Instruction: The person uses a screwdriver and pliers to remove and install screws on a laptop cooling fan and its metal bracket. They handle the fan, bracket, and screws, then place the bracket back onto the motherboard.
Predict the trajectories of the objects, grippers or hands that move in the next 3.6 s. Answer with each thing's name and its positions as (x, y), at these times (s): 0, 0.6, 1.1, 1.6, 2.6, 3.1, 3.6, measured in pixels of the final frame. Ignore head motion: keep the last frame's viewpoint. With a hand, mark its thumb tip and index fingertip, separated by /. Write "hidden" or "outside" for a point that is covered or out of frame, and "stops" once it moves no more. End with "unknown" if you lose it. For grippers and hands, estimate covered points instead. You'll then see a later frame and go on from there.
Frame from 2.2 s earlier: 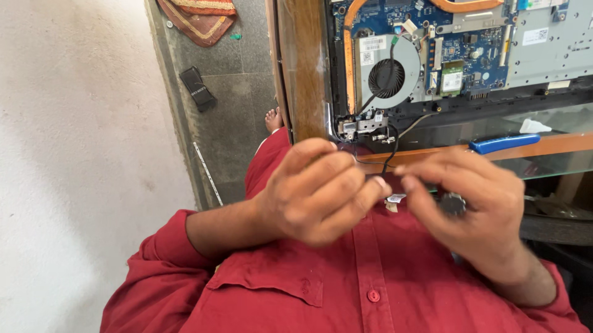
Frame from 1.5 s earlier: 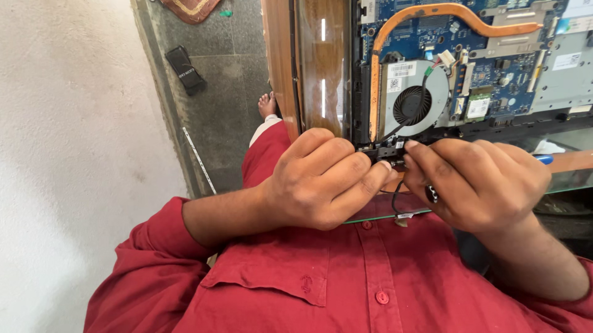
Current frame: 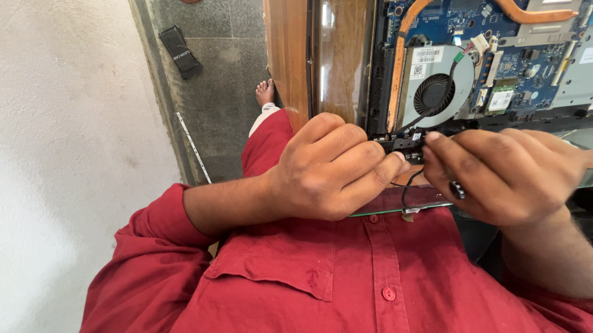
blue precision screwdriver: (457, 190) (517, 230) (528, 251) (557, 225) (531, 157) (489, 131) (481, 129)
small black bracket with white label: (404, 143) (409, 139) (412, 136) (415, 141) (420, 145) (415, 144) (410, 140)
left hand: (397, 164)/(396, 152) (403, 145)/(406, 134) (407, 151)/(393, 154) (396, 154)/(404, 147) (402, 157)/(401, 152) (400, 154)/(398, 152) (390, 148)/(391, 148)
right hand: (435, 146)/(436, 133) (486, 184)/(495, 173) (486, 210)/(495, 202) (510, 207)/(520, 197) (563, 167)/(540, 164) (512, 130)/(499, 124) (500, 127)/(488, 120)

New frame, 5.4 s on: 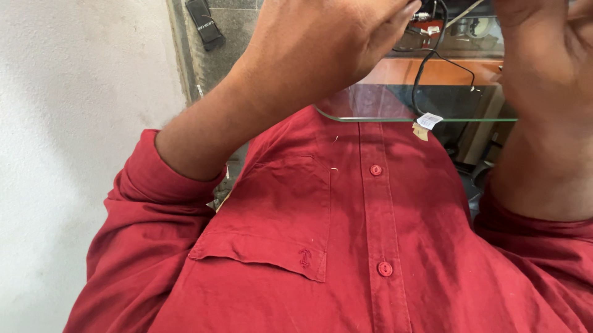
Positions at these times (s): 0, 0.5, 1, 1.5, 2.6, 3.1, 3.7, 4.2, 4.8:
blue precision screwdriver: hidden hidden hidden hidden outside (500, 0) (510, 9) stops
left hand: (404, 10)/(404, 1) (408, 3)/outside (403, 0)/outside (399, 4)/(393, 0) (400, 8)/(388, 17) (400, 25)/(386, 29) (404, 29)/(385, 33) (407, 27)/(384, 34) (403, 19)/(389, 28)

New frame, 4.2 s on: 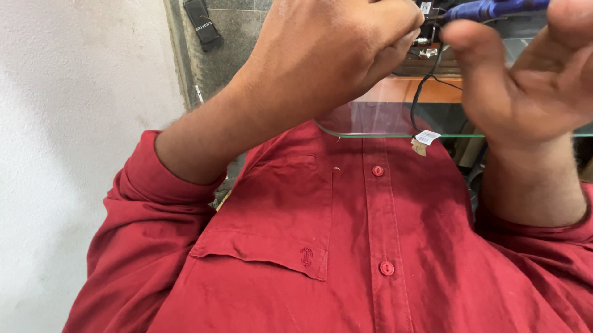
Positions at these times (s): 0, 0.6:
right hand: (477, 39)/(547, 4) (487, 34)/(535, 16)

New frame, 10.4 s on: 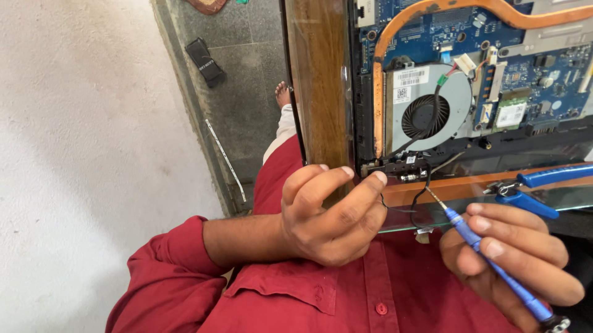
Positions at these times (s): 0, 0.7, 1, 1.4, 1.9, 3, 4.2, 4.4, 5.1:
blue precision screwdriver: (496, 264) (481, 258) (479, 252) (475, 253) (480, 269) (511, 176) (500, 143) (490, 151) (508, 130)
left hand: (368, 194)/(373, 201) (370, 205)/(371, 212) (370, 213)/(372, 214) (369, 218)/(374, 222) (367, 214)/(376, 212) (366, 176)/(384, 150) (387, 176)/(395, 154) (410, 158)/(406, 139) (396, 150)/(413, 137)
right hand: (465, 236)/(508, 258) (454, 222)/(466, 256) (450, 222)/(468, 246) (456, 248)/(481, 255) (446, 245)/(497, 270) (465, 163)/outside (457, 143)/(585, 133) (464, 139)/outside (475, 128)/outside

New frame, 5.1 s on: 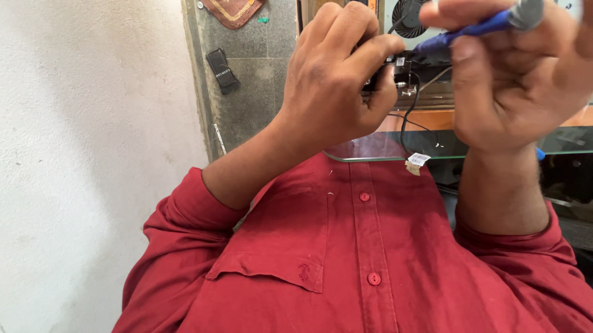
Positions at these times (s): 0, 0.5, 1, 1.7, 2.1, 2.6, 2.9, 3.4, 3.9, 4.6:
blue precision screwdriver: (477, 30) (468, 35) (474, 35) (462, 46) (466, 40) (467, 47) (471, 53) (483, 44) (490, 52) (480, 46)
left hand: (385, 72)/(398, 45) (383, 65)/(392, 42) (382, 67)/(388, 34) (382, 66)/(394, 31) (387, 67)/(396, 34) (393, 67)/(400, 33) (391, 68)/(400, 34) (388, 65)/(398, 43) (386, 66)/(398, 52) (396, 80)/(397, 53)
right hand: (452, 43)/outside (452, 37)/outside (454, 41)/outside (439, 41)/(491, 2) (436, 43)/outside (425, 54)/(501, 20) (430, 58)/(499, 18) (447, 58)/(496, 26) (466, 56)/(492, 34) (467, 58)/(486, 37)

